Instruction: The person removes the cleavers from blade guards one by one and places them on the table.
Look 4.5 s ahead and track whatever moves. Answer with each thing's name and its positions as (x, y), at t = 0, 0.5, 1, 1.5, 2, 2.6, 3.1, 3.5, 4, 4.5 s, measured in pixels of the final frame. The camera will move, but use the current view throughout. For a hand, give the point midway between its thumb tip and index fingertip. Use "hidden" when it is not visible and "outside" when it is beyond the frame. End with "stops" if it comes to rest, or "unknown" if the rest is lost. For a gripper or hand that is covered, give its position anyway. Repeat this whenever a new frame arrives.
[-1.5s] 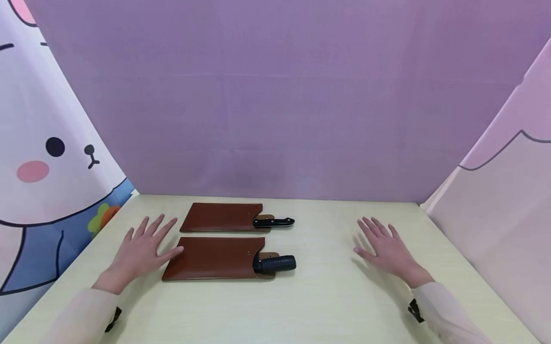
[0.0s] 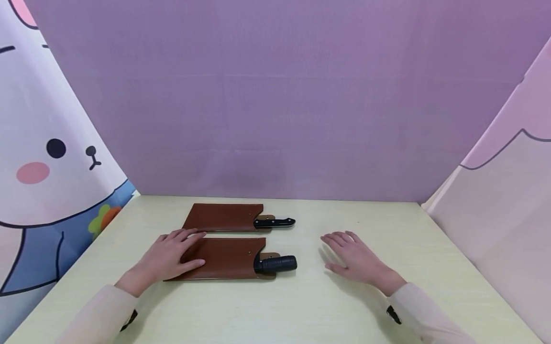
left hand: (203, 248) (214, 254) (221, 258) (226, 262) stops
right hand: (322, 252) (306, 259) (290, 265) (275, 267) (268, 269) stops

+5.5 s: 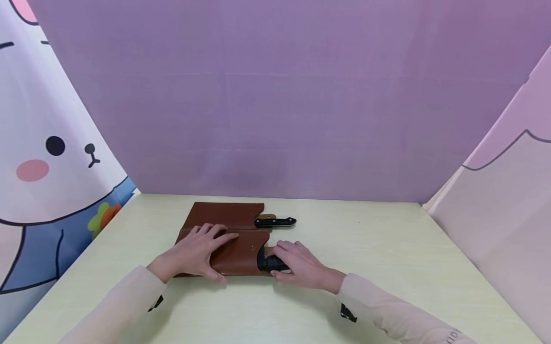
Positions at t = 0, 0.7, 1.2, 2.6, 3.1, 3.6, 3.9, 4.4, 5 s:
right hand: (269, 266) (273, 268) (275, 269) (281, 270) (283, 270) (286, 270) (288, 270) stops

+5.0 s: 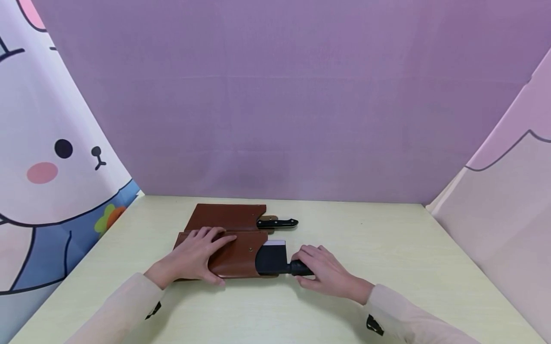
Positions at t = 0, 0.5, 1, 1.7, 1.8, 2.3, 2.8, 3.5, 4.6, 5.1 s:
brown leather blade guard: (222, 256) (222, 256) (221, 256) (219, 256) (219, 256) (219, 256) (217, 257) (216, 257) (212, 258) (210, 258)
black-bladed cleaver: (274, 260) (275, 260) (276, 260) (279, 260) (280, 260) (282, 260) (285, 260) (289, 260) (294, 260) (299, 261)
right hand: (293, 271) (295, 271) (298, 271) (303, 271) (304, 271) (308, 271) (313, 271) (319, 272) (328, 273) (333, 273)

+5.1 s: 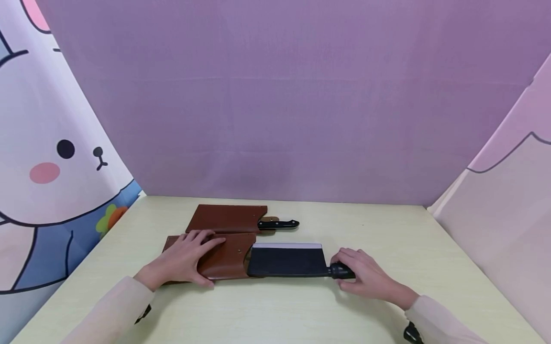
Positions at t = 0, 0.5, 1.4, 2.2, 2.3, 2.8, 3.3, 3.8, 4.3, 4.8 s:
black-bladed cleaver: (300, 262) (304, 261) (322, 263) (331, 268) stops
right hand: (334, 274) (339, 274) (357, 275) (366, 280) (366, 280) (365, 281) (364, 282) (364, 282) (365, 281) (357, 267)

